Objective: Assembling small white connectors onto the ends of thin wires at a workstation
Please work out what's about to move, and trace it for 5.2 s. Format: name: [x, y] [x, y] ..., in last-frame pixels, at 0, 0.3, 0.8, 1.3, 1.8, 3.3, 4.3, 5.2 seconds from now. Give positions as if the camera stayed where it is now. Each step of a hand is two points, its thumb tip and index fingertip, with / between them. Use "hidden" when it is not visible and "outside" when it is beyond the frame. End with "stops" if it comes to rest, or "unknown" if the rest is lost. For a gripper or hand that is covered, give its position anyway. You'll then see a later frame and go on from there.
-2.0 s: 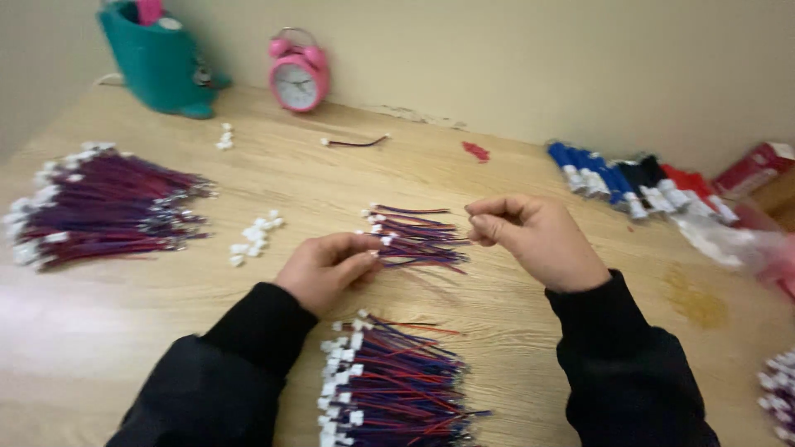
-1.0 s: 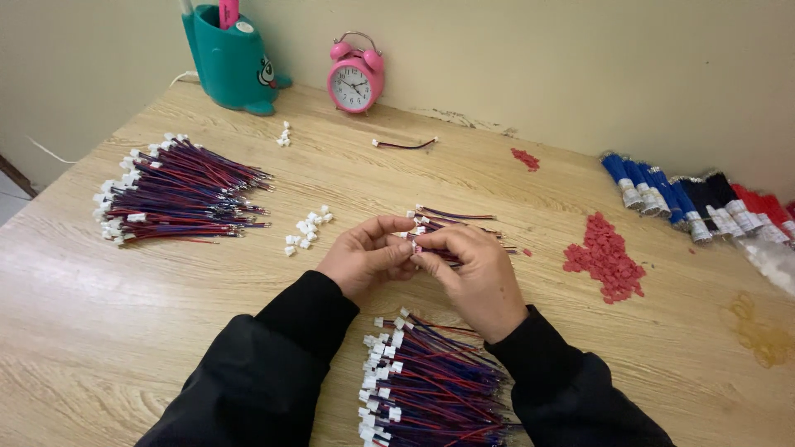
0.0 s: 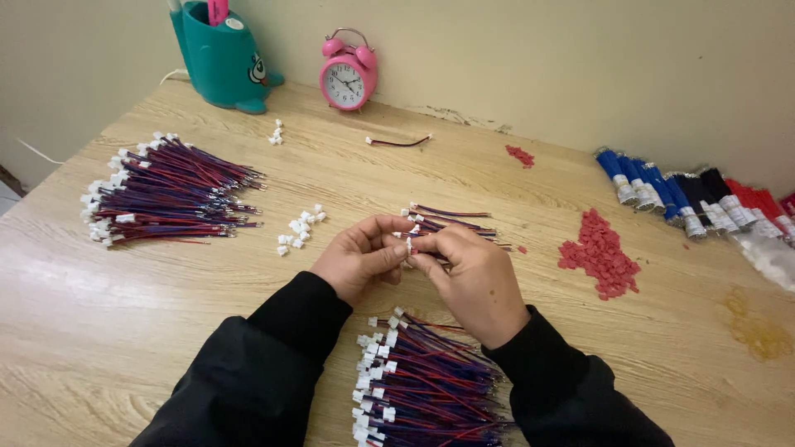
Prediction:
red and blue wire with white connector: [412, 248] [411, 249] [410, 249] [409, 254] [410, 255] [415, 311] hidden hidden
red and blue wire with white connector: hidden hidden hidden hidden hidden hidden [448, 279] [414, 262]
left hand: [408, 250]/[410, 227] [406, 255]/[408, 227] [406, 250]/[406, 226] [407, 252]/[407, 223] [411, 258]/[415, 234] [416, 282]/[420, 265] [411, 269]/[415, 259] [408, 256]/[408, 250]
right hand: [414, 255]/[411, 248] [411, 257]/[406, 248] [409, 251]/[403, 241] [410, 257]/[403, 250] [409, 261]/[409, 251] [422, 314]/[430, 308] [527, 228]/[530, 236] [424, 274]/[418, 254]

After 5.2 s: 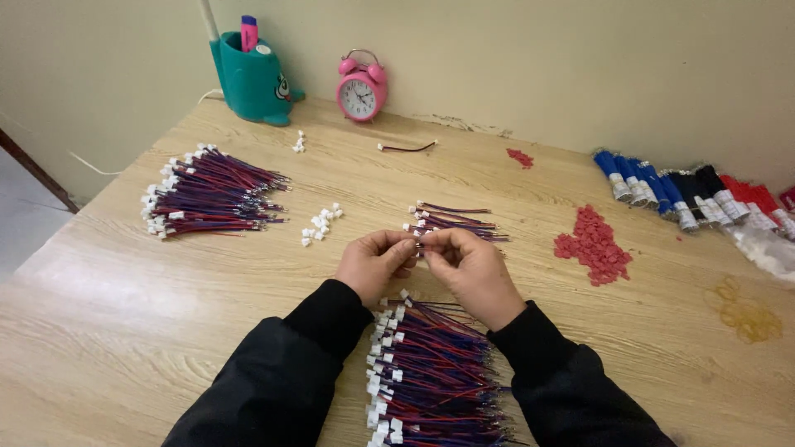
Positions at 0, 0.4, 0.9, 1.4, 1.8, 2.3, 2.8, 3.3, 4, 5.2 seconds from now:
red and blue wire with white connector: [420, 248] [420, 244] [419, 248] [418, 255] [417, 253] [418, 257] [420, 253] [420, 282] hidden hidden
red and blue wire with white connector: hidden hidden hidden hidden hidden hidden hidden hidden [446, 283] [462, 264]
left hand: [415, 245]/[415, 240] [413, 241]/[410, 228] [414, 244]/[413, 227] [415, 251]/[414, 229] [416, 251]/[415, 228] [420, 259]/[419, 230] [421, 256]/[418, 227] [418, 257]/[423, 247] [409, 254]/[413, 250] [418, 267]/[427, 256]
right hand: [427, 256]/[421, 239] [423, 252]/[422, 241] [422, 255]/[417, 248] [418, 262]/[419, 251] [416, 262]/[416, 252] [422, 261]/[417, 255] [421, 258]/[419, 253] [415, 292]/[422, 290] [557, 256]/[557, 248] [550, 254]/[560, 259]

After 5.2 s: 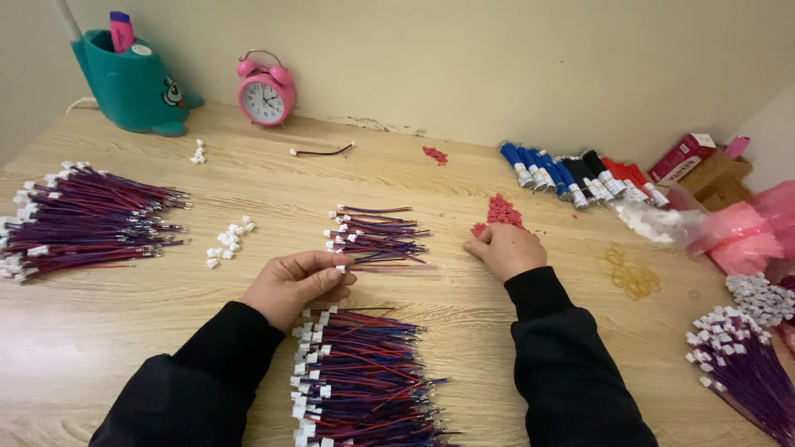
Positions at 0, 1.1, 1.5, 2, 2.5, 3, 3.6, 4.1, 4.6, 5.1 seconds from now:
red and blue wire with white connector: [383, 266] [342, 256] [339, 255] [347, 254] [339, 254] [333, 258] [334, 258] [333, 261] [334, 268] [339, 271]
left hand: [338, 275]/[347, 262] [340, 261]/[342, 250] [335, 256]/[334, 241] [334, 257]/[334, 242] [334, 254]/[330, 236] [333, 257]/[330, 234] [330, 259]/[329, 233] [333, 260]/[331, 234] [335, 267]/[335, 234] [338, 269]/[339, 236]
right hand: [467, 245]/[477, 248] [342, 266]/[342, 244] [340, 257]/[339, 251] [355, 250]/[349, 241] [334, 261]/[333, 249] [327, 267]/[324, 256] [329, 265]/[328, 250] [327, 271]/[327, 258] [332, 270]/[329, 262] [336, 271]/[334, 266]

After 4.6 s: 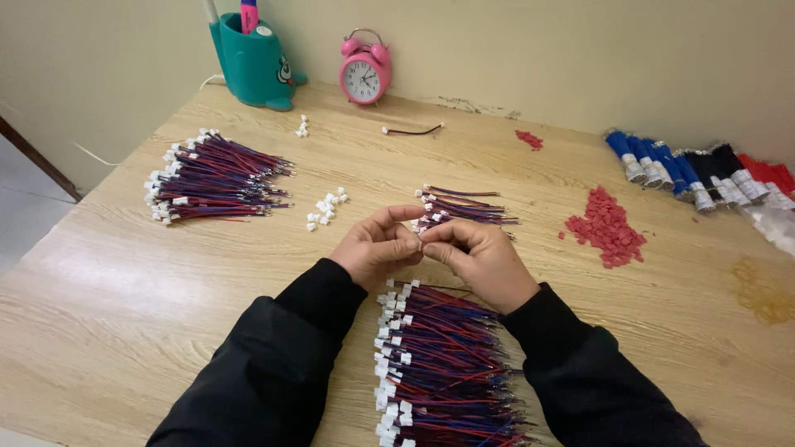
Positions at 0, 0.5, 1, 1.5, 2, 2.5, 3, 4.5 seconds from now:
red and blue wire with white connector: [421, 245] [425, 248] [424, 245] [425, 242] [423, 241] [428, 233] [425, 269] hidden
left hand: [421, 244]/[423, 212] [424, 246]/[427, 214] [423, 246]/[423, 220] [426, 243]/[430, 221] [420, 236]/[420, 210] [422, 225]/[420, 208] [423, 235]/[427, 228] [422, 238]/[425, 224]
right hand: [421, 245]/[419, 237] [424, 247]/[423, 242] [426, 250]/[420, 241] [421, 253]/[420, 245] [427, 243]/[420, 238] [428, 241]/[420, 223] [431, 269]/[434, 269] [478, 216]/[470, 211]

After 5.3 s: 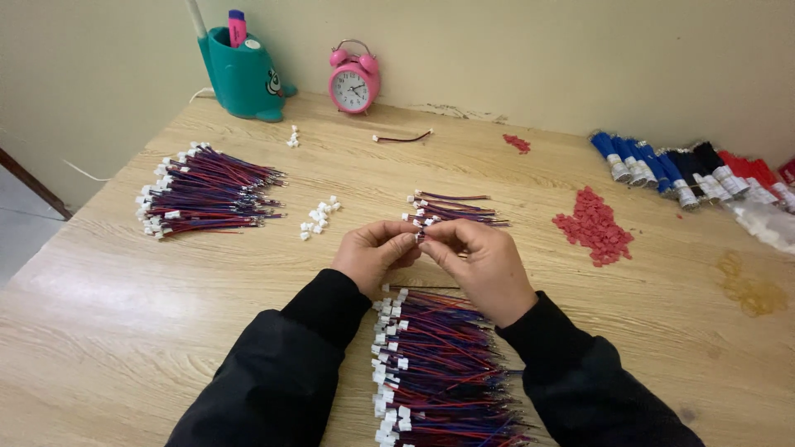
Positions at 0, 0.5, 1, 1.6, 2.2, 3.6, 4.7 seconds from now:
red and blue wire with white connector: [422, 238] [422, 242] [421, 243] [423, 243] [421, 245] [417, 289] hidden
left hand: [415, 237]/[416, 228] [416, 240]/[415, 225] [416, 241]/[417, 224] [413, 244]/[414, 221] [416, 245]/[414, 218] [407, 241]/[408, 221] [408, 252]/[411, 240]
right hand: [423, 245]/[422, 231] [418, 247]/[415, 239] [420, 242]/[414, 236] [421, 247]/[419, 232] [419, 248]/[417, 239] [424, 288]/[435, 283] [601, 249]/[594, 242]

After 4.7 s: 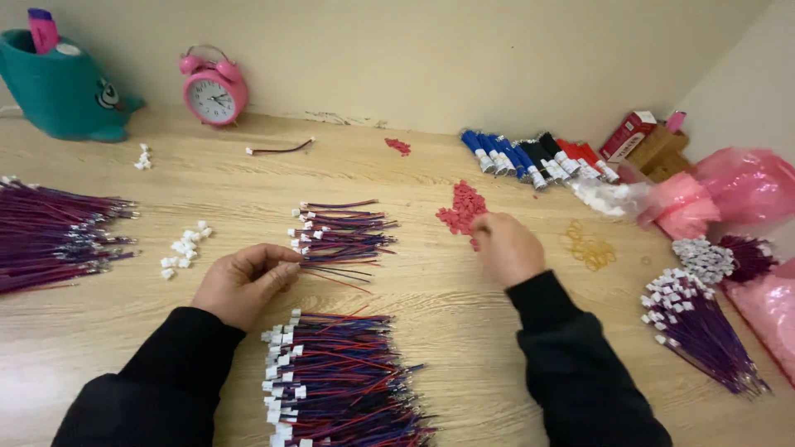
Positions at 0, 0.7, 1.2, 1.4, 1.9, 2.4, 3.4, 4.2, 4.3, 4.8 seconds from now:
red and blue wire with white connector: [335, 274] [333, 269] [326, 261] [307, 254] [297, 252] [294, 252] [300, 254] [299, 258] [298, 261] [305, 269]
left hand: [298, 269]/[299, 256] [293, 266]/[297, 243] [299, 262]/[300, 247] [292, 258]/[295, 246] [293, 255]/[286, 228] [288, 249]/[292, 239] [295, 256]/[295, 237] [296, 258]/[292, 231] [294, 262]/[291, 232] [308, 270]/[310, 247]
right hand: [478, 235]/[472, 229] [479, 242]/[482, 246] [355, 262]/[341, 252] [309, 267]/[307, 250] [297, 255]/[296, 248] [293, 265]/[292, 254] [292, 268]/[291, 248] [303, 259]/[293, 252] [300, 264]/[293, 255] [302, 273]/[302, 264]

